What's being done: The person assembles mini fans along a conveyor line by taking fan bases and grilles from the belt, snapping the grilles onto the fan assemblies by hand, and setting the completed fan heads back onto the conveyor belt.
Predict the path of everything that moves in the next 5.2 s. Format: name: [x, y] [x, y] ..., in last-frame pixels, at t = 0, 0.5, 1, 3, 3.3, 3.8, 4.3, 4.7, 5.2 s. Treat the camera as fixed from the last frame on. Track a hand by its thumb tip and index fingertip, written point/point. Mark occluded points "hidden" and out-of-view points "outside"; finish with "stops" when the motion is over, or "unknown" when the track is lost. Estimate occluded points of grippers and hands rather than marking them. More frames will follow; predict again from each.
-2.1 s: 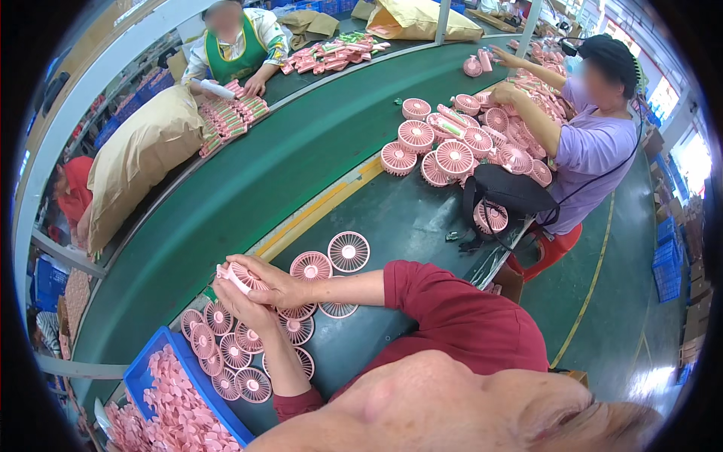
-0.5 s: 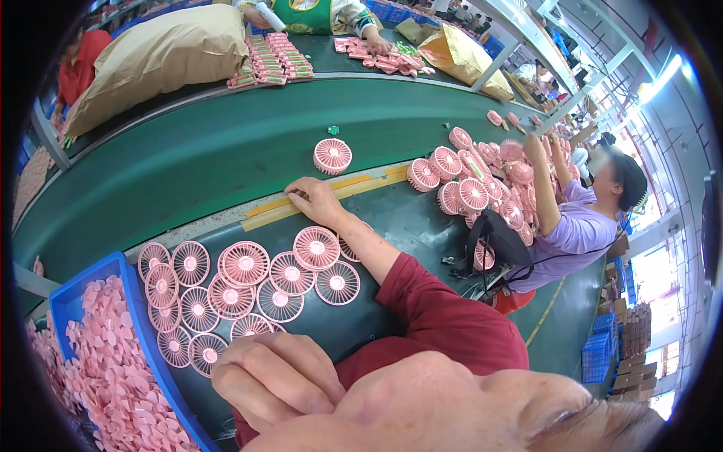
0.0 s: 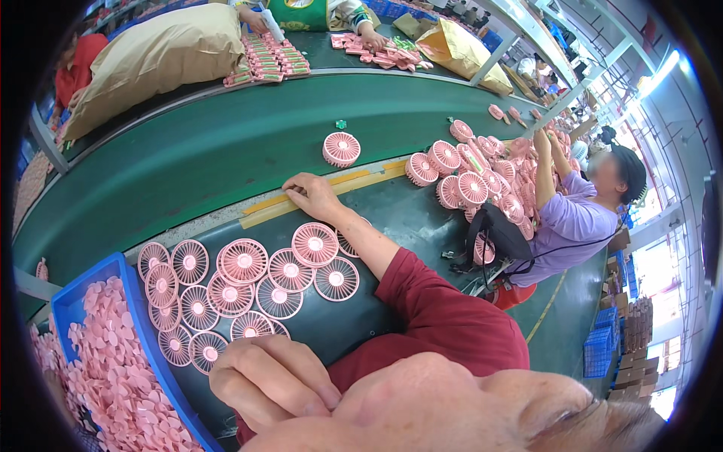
left hand: [290, 437]/[293, 414] [281, 451]/[278, 426] [286, 390]/[287, 384] outside/[320, 442] outside/[320, 444] outside/[318, 431] outside/[328, 428] [335, 448]/[323, 435] [167, 261]/[158, 241]

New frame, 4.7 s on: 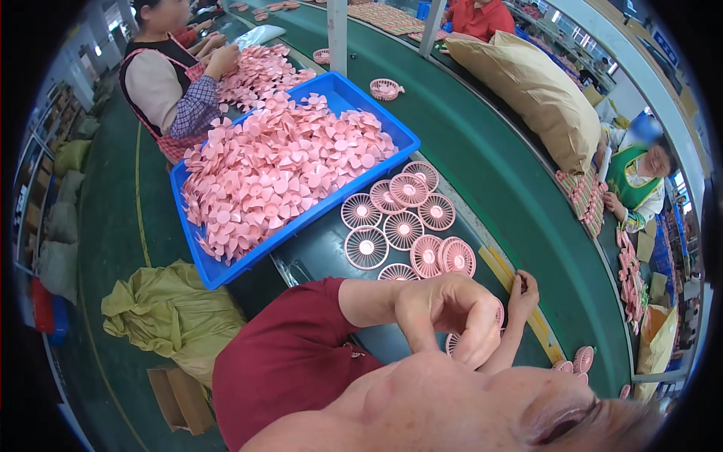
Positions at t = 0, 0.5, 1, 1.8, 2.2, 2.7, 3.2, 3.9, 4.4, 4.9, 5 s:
left hand: [422, 377]/[448, 362] [491, 204]/[497, 191] [494, 208]/[496, 194] [445, 372]/[459, 340] [431, 375]/[436, 376] [443, 377]/[443, 374] [425, 371]/[443, 365] [443, 355]/[458, 349] [440, 350]/[419, 353] [462, 207]/[478, 204] [471, 164]/[479, 157]
right hand: [518, 277]/[519, 273] [515, 275]/[517, 271] [515, 276]/[517, 272] [512, 274]/[515, 270] [514, 277]/[517, 272] [513, 276]/[516, 272] [512, 276]/[514, 272] [513, 277]/[515, 273] [515, 276]/[517, 272] [456, 278]/[474, 251] [441, 280]/[458, 251]

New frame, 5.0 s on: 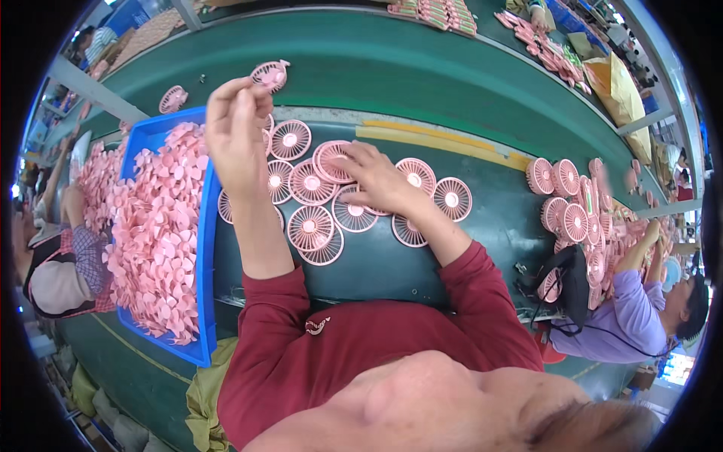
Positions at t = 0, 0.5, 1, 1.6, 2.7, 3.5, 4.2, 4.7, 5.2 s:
pink fan base with blades: [269, 77] [278, 79] [365, 98] [387, 136] [407, 125] [542, 145] stops
round pink fan grille: [336, 160] [361, 153] [420, 124] [405, 136] [419, 131] [543, 143] stops
pink fan base with blades: [173, 99] [173, 99] [173, 99] [173, 99] [173, 99] [173, 99] [245, 93] [322, 83] [388, 139]
round pink fan grille: [413, 179] [413, 179] [413, 179] [413, 179] [413, 179] [412, 174] [416, 176] [429, 130] [407, 124]
left hand: [242, 98]/[245, 84] [272, 76]/[263, 73] [338, 84]/[349, 82] [342, 101]/[366, 97] [395, 124]/[381, 98] [411, 130]/[407, 101] [254, 85]/[251, 76] [314, 68]/[316, 63] [370, 107]/[392, 103]
right hand: [346, 191]/[335, 156] [357, 159]/[360, 148] [394, 119]/[402, 95] [362, 149]/[382, 101] [394, 111]/[384, 96] [409, 201]/[418, 164] [419, 197]/[419, 172] [426, 143]/[426, 132] [406, 131]/[407, 102]

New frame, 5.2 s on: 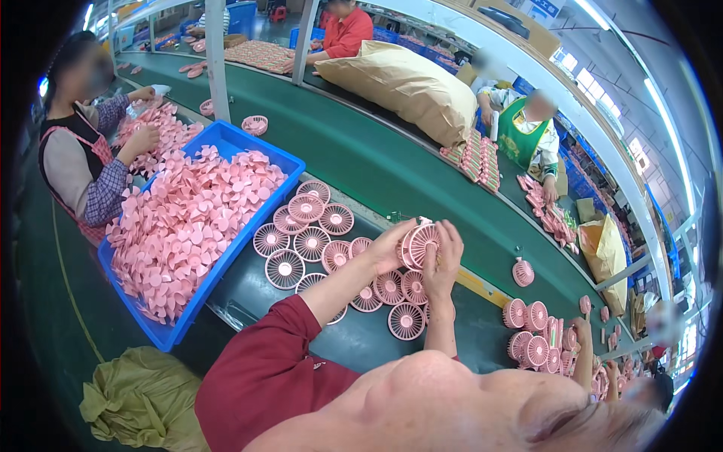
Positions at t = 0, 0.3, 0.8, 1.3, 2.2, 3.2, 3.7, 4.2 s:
pink fan base with blades: [415, 245] [419, 242] [429, 248] [487, 254] [538, 281] stops
round pink fan grille: [424, 245] [426, 245] [433, 250] [492, 254] [539, 279] stops
pink fan base with blades: [254, 125] [254, 125] [254, 125] [254, 125] [263, 136] [438, 233] [461, 259] [459, 249]
round pink fan grille: [442, 312] [442, 312] [442, 312] [442, 312] [432, 311] [468, 258] [443, 254] [444, 247]
left hand: [409, 219]/[425, 223] [411, 221]/[420, 219] [429, 245]/[424, 225] [404, 208]/[400, 195] [280, 134]/[271, 134] [402, 198]/[412, 199] [402, 219]/[419, 223] [404, 227]/[412, 219]
right hand: [428, 245]/[437, 224] [416, 259]/[433, 221] [444, 245]/[417, 234] [462, 271]/[483, 257] [418, 317]/[436, 298] [460, 253]/[465, 240] [398, 257]/[426, 226] [409, 244]/[421, 222]

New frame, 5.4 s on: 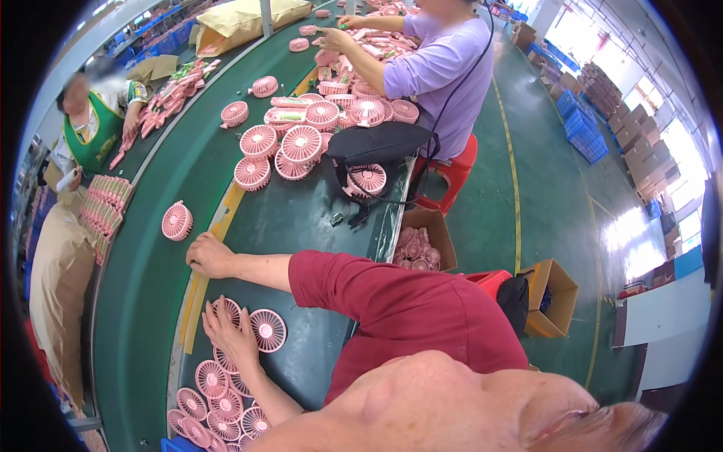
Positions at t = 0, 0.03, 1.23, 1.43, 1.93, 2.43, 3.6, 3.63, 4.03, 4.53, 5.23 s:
pink fan base with blades: [147, 449] [147, 449] [147, 449] [147, 449] [147, 449] [147, 449] [147, 449] [147, 449] [152, 427] [136, 390] [200, 447]
round pink fan grille: [225, 314] [225, 314] [225, 314] [225, 314] [225, 314] [225, 314] [196, 283] [196, 277] [198, 300] [194, 297] [194, 352]
right hand: [194, 266]/[192, 264] [193, 267]/[192, 265] [196, 264]/[196, 263] [197, 265]/[196, 263] [198, 263]/[196, 260] [199, 263]/[195, 260] [188, 278]/[180, 271] [190, 273]/[182, 265] [209, 315]/[183, 296] [207, 308]/[179, 292] [209, 366]/[168, 346]

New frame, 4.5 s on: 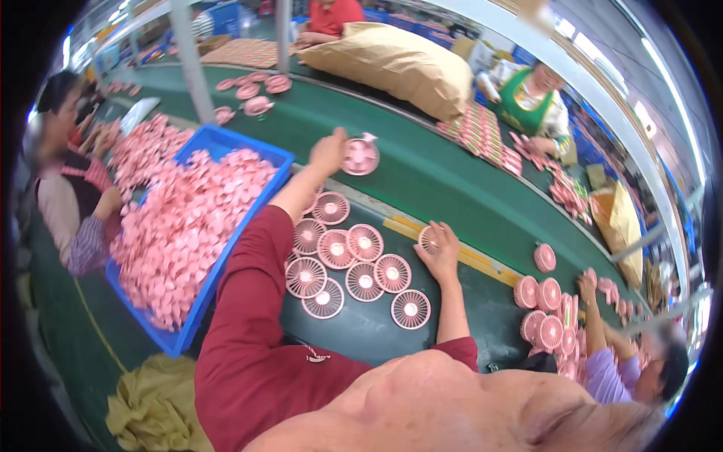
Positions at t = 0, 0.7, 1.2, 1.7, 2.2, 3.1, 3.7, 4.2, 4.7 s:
pink fan base with blades: [359, 156] [377, 248] [375, 234] [361, 236] [423, 230] [532, 248] stops
round pink fan grille: [433, 240] [406, 241] [416, 231] [410, 231] [442, 231] [494, 238] stops
round pink fan grille: [392, 273] [392, 273] [392, 273] [392, 273] [392, 273] [392, 273] [442, 242] stops
left hand: [348, 143]/[342, 140] [401, 211]/[417, 215] [409, 227]/[411, 214] [415, 227]/[408, 206] [417, 239]/[410, 215] [405, 244]/[404, 222] [407, 250]/[410, 234] [409, 261]/[414, 248] unknown
right hand: [417, 249]/[433, 223] [387, 251]/[411, 213] [420, 241]/[422, 213] [421, 248]/[418, 215] [440, 224]/[448, 214] [393, 259]/[396, 243] [437, 236]/[444, 237] [421, 244]/[434, 237] [414, 249]/[429, 241]

